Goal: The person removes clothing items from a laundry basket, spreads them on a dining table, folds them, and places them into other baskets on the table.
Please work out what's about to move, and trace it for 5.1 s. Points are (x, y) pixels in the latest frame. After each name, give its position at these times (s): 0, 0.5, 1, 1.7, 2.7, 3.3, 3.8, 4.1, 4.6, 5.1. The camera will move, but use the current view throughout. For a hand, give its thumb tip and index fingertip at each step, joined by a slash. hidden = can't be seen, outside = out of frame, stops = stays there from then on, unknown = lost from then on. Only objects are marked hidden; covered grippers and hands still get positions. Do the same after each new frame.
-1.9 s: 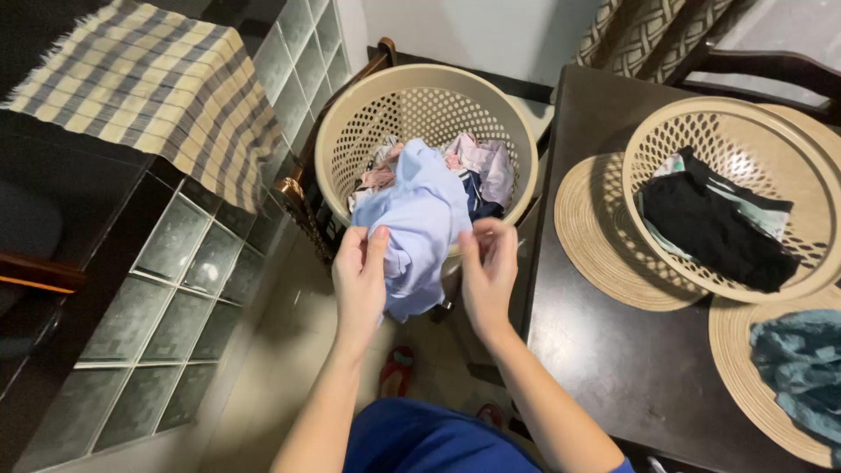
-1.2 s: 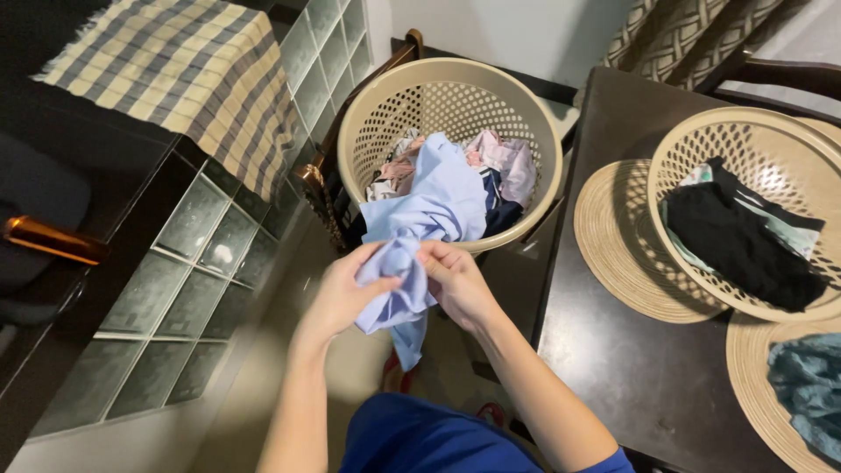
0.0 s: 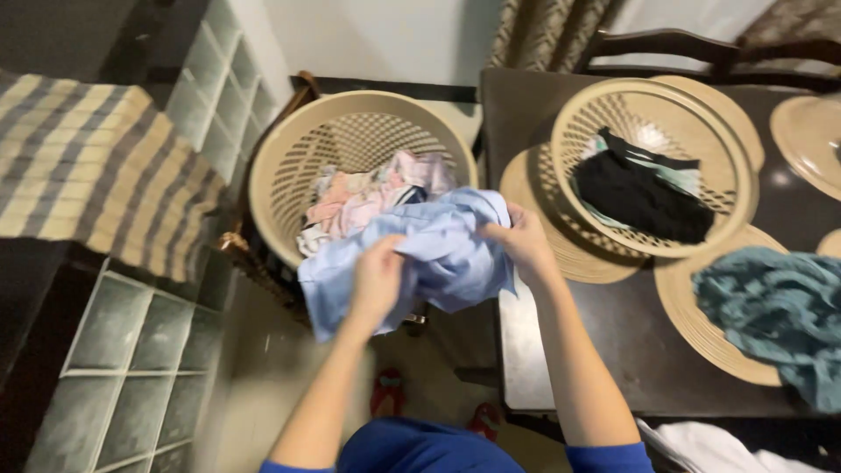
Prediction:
light blue shirt: (418, 256) (376, 257) (372, 254) (415, 248) (388, 265) (388, 269) (351, 285) (348, 296) (409, 307) outside
left hand: (400, 250)/(406, 238) (310, 209)/(322, 196) (429, 277)/(428, 274) (380, 260)/(376, 251) (364, 272)/(356, 270) (398, 282)/(393, 277) (231, 286)/(226, 270) (199, 296)/(151, 275) (466, 337)/(489, 311) outside
right hand: (478, 227)/(474, 210) (433, 280)/(441, 274) (451, 262)/(443, 229) (473, 243)/(474, 215) (432, 238)/(412, 242) (449, 240)/(442, 243) (416, 271)/(449, 250) (419, 279)/(425, 244) (500, 368)/(509, 347) outside

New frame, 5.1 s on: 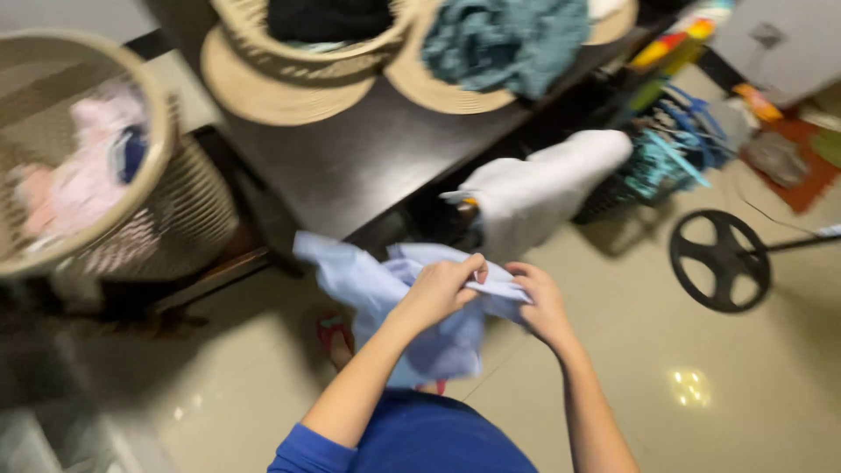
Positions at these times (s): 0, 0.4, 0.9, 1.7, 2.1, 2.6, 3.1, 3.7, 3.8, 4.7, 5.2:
light blue shirt: (410, 300) (553, 310) (540, 196) (571, 199) stops
navy drawstring shorts: (129, 154) (129, 154) (129, 154) (129, 154) (129, 154) (129, 154) (135, 163) (132, 119) (160, 124) (317, 193) (250, 228)
left hand: (475, 292)/(476, 276) (517, 281)/(519, 266) (516, 126)/(520, 102) (442, 181)/(440, 174) (223, 186)/(223, 176) (114, 204)/(112, 194) (130, 160)/(126, 152) (126, 161)/(45, 78) (176, 172)/(122, 101) (305, 205)/(284, 174) (255, 227)/(247, 198)
right hand: (524, 308)/(505, 285) (672, 289)/(673, 272) (655, 115)/(662, 84) (471, 146)/(470, 133) (240, 169)/(235, 158) (132, 185)/(124, 182) (126, 188)/(111, 143) (151, 81)/(154, 67) (176, 77)/(176, 69) (326, 162)/(322, 146) (262, 209)/(243, 153)

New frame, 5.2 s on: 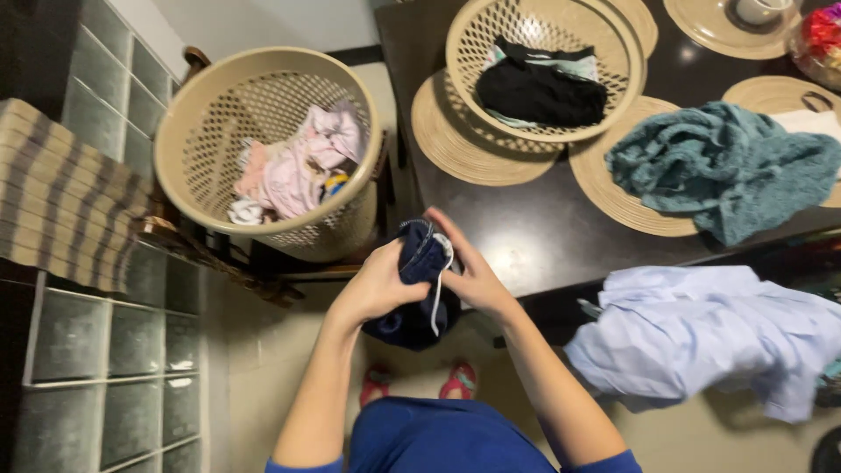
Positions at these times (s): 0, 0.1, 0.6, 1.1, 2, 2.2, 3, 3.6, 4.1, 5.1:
navy drawstring shorts: (420, 282) (385, 289) (305, 267) (514, 400) (668, 333) (658, 325) stops
pink cartoon-print shirt: (302, 164) (302, 164) (302, 164) (302, 164) (302, 164) (302, 164) (302, 164) (307, 153) (409, 120) (495, 249)
left hand: (428, 287)/(429, 257) (382, 287)/(390, 243) (251, 245)/(262, 223) (475, 360)/(490, 358) (605, 266)/(609, 241) (570, 252)/(575, 234) (307, 174)/(311, 166) (352, 153)/(360, 143) (330, 177)/(320, 134) (446, 229)/(457, 210)
right hand: (433, 267)/(439, 215) (400, 273)/(396, 228) (366, 272)/(374, 258) outside/(601, 469) (729, 296)/(740, 286) (721, 270)/(728, 260) (373, 165)/(370, 157) (357, 169)/(356, 157) (424, 86)/(412, 82) (555, 229)/(544, 219)

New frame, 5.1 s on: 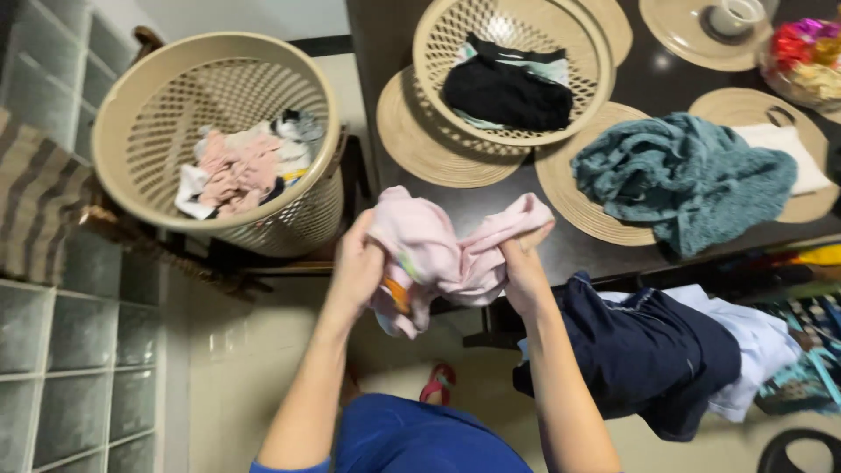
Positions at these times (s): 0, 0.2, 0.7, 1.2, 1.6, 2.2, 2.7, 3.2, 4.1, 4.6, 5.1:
pink cartoon-print shirt: (440, 252) (375, 269) (198, 300) (258, 344) (282, 331) (418, 368) (717, 428) (641, 350) (585, 289) stops
peach ruffled garment: (239, 168) (239, 168) (239, 168) (239, 168) (239, 168) (239, 168) (239, 168) (239, 168) (239, 168) (232, 162) (205, 94)
left hand: (383, 232)/(396, 212) (253, 245)/(266, 250) (27, 318)/(77, 285) (211, 347)/(178, 324) (198, 330)/(187, 326) (309, 288)/(312, 276) (610, 335)/(613, 327) (552, 319)/(542, 298) (274, 177)/(268, 164) (249, 180)/(239, 175) (228, 116)/(231, 109)
right hand: (501, 233)/(493, 222) (449, 220)/(442, 211) (305, 254)/(308, 250) (324, 268)/(320, 260) (364, 290)/(362, 282) (570, 377)/(551, 367) outside (687, 318)/(697, 305) (298, 169)/(297, 150) (296, 168)/(293, 155) (251, 159)/(254, 141)

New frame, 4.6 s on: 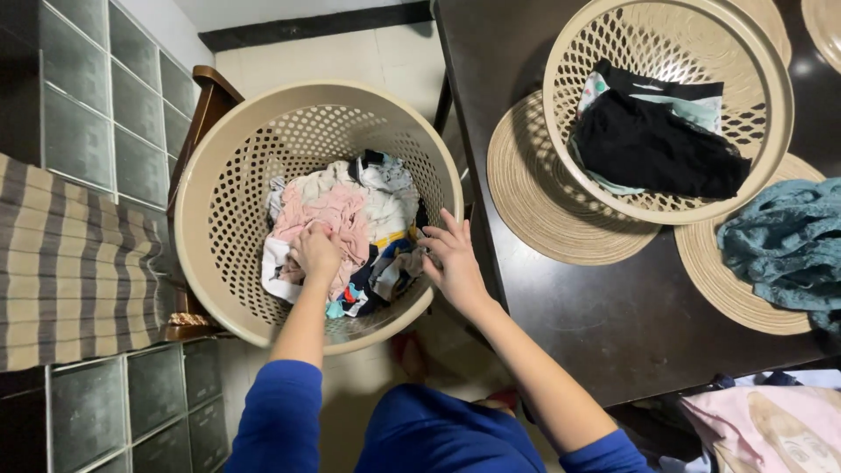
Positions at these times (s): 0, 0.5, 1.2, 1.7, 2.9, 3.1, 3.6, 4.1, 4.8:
peach ruffled garment: (326, 226) (354, 211) (460, 261) (433, 238) (464, 226) (479, 249) (449, 401) (349, 469) (565, 452)
left hand: (340, 238)/(327, 231) (372, 232)/(372, 217) (426, 227)/(437, 227) (442, 290)/(395, 227) (455, 246)/(456, 224) (510, 305)/(505, 284) outside outside outside
right hand: (425, 261)/(422, 245) (379, 259)/(378, 232) (502, 258)/(494, 244) (488, 254)/(459, 228) (501, 241)/(491, 230) (555, 238)/(548, 210) outside (409, 431)/(398, 415) outside/(685, 464)

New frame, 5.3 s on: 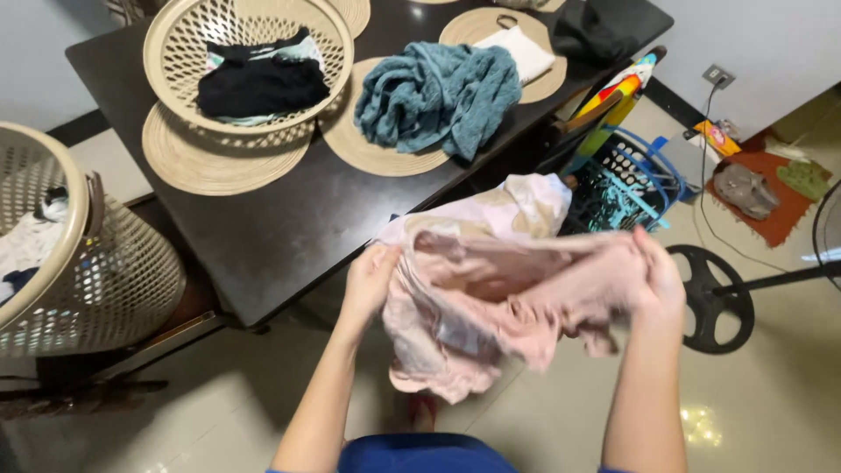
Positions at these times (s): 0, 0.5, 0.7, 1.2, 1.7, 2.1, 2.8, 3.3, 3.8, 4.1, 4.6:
peach ruffled garment: (499, 300) (481, 252) (485, 247) stops
off-white garment with colorful print: (29, 240) (29, 240) (29, 240) (29, 240) (29, 240) (37, 240) outside outside outside (8, 174) (78, 186)
left hand: (395, 248)/(398, 254) (429, 281)/(402, 239) (356, 258)/(324, 226) (33, 267)/(27, 256) (90, 248)/(69, 232) (93, 260)/(71, 247) (28, 234)/(20, 232) outside outside (37, 198)/(27, 156) (65, 241)/(54, 228)
right hand: (638, 233)/(620, 234) (514, 197)/(525, 183) (435, 180)/(436, 168) (112, 224)/(102, 217) (48, 232)/(29, 225) (41, 232)/(30, 225) (23, 242)/outside outside (106, 120)/(98, 116) (154, 207)/(148, 182) (73, 152)/(87, 143)

